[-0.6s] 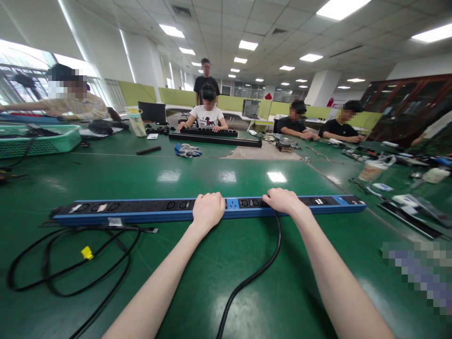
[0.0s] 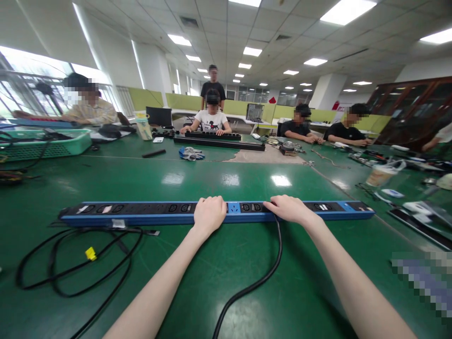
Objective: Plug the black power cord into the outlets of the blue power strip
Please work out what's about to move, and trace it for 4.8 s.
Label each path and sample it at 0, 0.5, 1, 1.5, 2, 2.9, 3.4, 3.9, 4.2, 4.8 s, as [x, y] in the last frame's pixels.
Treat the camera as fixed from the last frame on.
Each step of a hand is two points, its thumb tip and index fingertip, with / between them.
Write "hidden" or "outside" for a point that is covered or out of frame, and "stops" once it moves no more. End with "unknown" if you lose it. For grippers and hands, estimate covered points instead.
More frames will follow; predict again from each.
black power cord with plug: [270, 271] [270, 272] [268, 272] [270, 270] [295, 258] [293, 265] [279, 265] [265, 240] [261, 244] [266, 244]
right hand: [265, 202]/[274, 210] [267, 202]/[275, 209] [268, 202]/[274, 210] [269, 201]/[278, 209] [302, 173]/[310, 188] [302, 194]/[296, 193] [301, 209]/[290, 200] [296, 181]/[305, 188] [287, 192]/[295, 198] [287, 192]/[294, 199]

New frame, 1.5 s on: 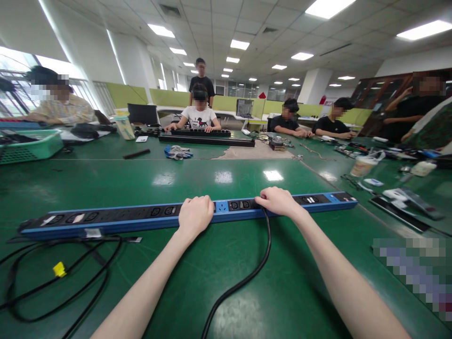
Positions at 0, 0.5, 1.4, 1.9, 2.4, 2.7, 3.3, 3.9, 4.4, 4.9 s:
black power cord with plug: [258, 267] [281, 255] [280, 261] [267, 262] [254, 237] [250, 241] [255, 241] stops
right hand: [257, 198]/[266, 206] [285, 168]/[294, 182] [288, 189]/[282, 188] [287, 204]/[277, 196] [282, 176]/[292, 182] [274, 187]/[283, 193] [275, 188]/[282, 194] [269, 189]/[278, 196] [272, 194]/[281, 200] [273, 194]/[280, 200]

